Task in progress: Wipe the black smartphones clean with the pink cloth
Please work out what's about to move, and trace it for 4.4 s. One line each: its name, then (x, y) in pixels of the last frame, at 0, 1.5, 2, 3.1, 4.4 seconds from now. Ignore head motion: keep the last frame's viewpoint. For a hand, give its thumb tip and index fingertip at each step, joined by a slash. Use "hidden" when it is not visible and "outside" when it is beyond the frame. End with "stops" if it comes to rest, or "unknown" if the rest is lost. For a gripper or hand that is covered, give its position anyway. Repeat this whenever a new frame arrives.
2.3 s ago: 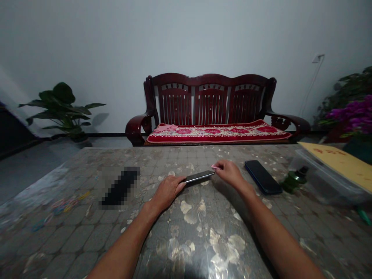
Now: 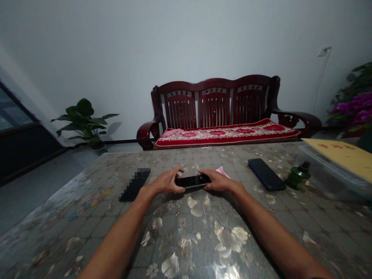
black smartphone: (192, 181) (205, 182) (198, 186) (232, 165) (261, 168)
left hand: (182, 190)/(183, 173) (213, 198)/(197, 183) (190, 177)/(195, 175) (179, 181)/(181, 174) (177, 187)/(180, 182)
right hand: (207, 188)/(197, 172) (207, 189)/(209, 189) (202, 187)/(201, 185) (233, 179)/(240, 160) (265, 179)/(270, 167)

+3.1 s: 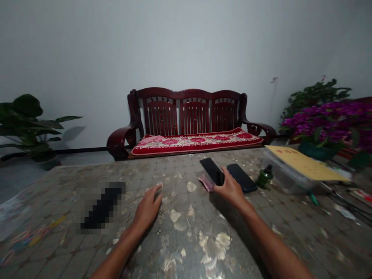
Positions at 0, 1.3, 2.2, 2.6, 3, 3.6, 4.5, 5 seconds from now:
black smartphone: (213, 171) (237, 172) (241, 176) stops
black smartphone: (103, 208) (103, 208) (103, 208) (109, 199) (109, 202) (109, 204) (162, 190) (190, 194)
pink cloth: (206, 184) (206, 184) (202, 180) (204, 179) (203, 179) (204, 179) (207, 177) (214, 173)
left hand: (160, 194)/(162, 186) (157, 201)/(160, 195) (150, 200)/(153, 189) (118, 202)/(107, 191) (115, 206)/(109, 193) (115, 205)/(110, 187) (164, 186)/(164, 179) (188, 206)/(189, 176)
right hand: (215, 186)/(220, 166) (241, 182)/(244, 171) (204, 184)/(204, 173) (206, 182)/(203, 174) (206, 182)/(203, 174) (205, 182)/(203, 174) (204, 179)/(204, 172) (208, 174)/(205, 170)

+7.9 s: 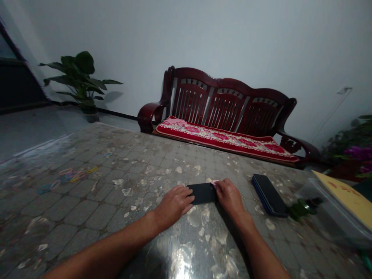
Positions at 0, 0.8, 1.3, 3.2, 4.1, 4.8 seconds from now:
black smartphone: (199, 194) (199, 190) (205, 191) stops
pink cloth: (215, 184) (206, 183) (222, 179) (186, 184) (186, 184) (188, 187)
green spray bottle: (303, 208) (303, 208) (303, 208) (316, 217) (240, 201) (238, 203)
left hand: (191, 204)/(194, 201) (188, 199)/(194, 197) (191, 198)/(197, 189) (187, 175)/(188, 164) (188, 175)/(189, 163) (189, 178)/(191, 165)
right hand: (216, 187)/(211, 185) (211, 188)/(204, 186) (225, 174)/(221, 176) (304, 205)/(313, 203) (241, 206)/(241, 184) (235, 208)/(241, 181)

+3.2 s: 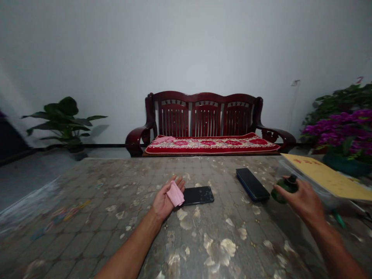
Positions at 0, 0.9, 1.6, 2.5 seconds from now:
green spray bottle: (284, 190) (224, 195) (222, 197) (218, 199)
right hand: (272, 183)/(280, 179) (224, 199)/(222, 180) (219, 202)/(221, 177) (221, 195)/(218, 175)

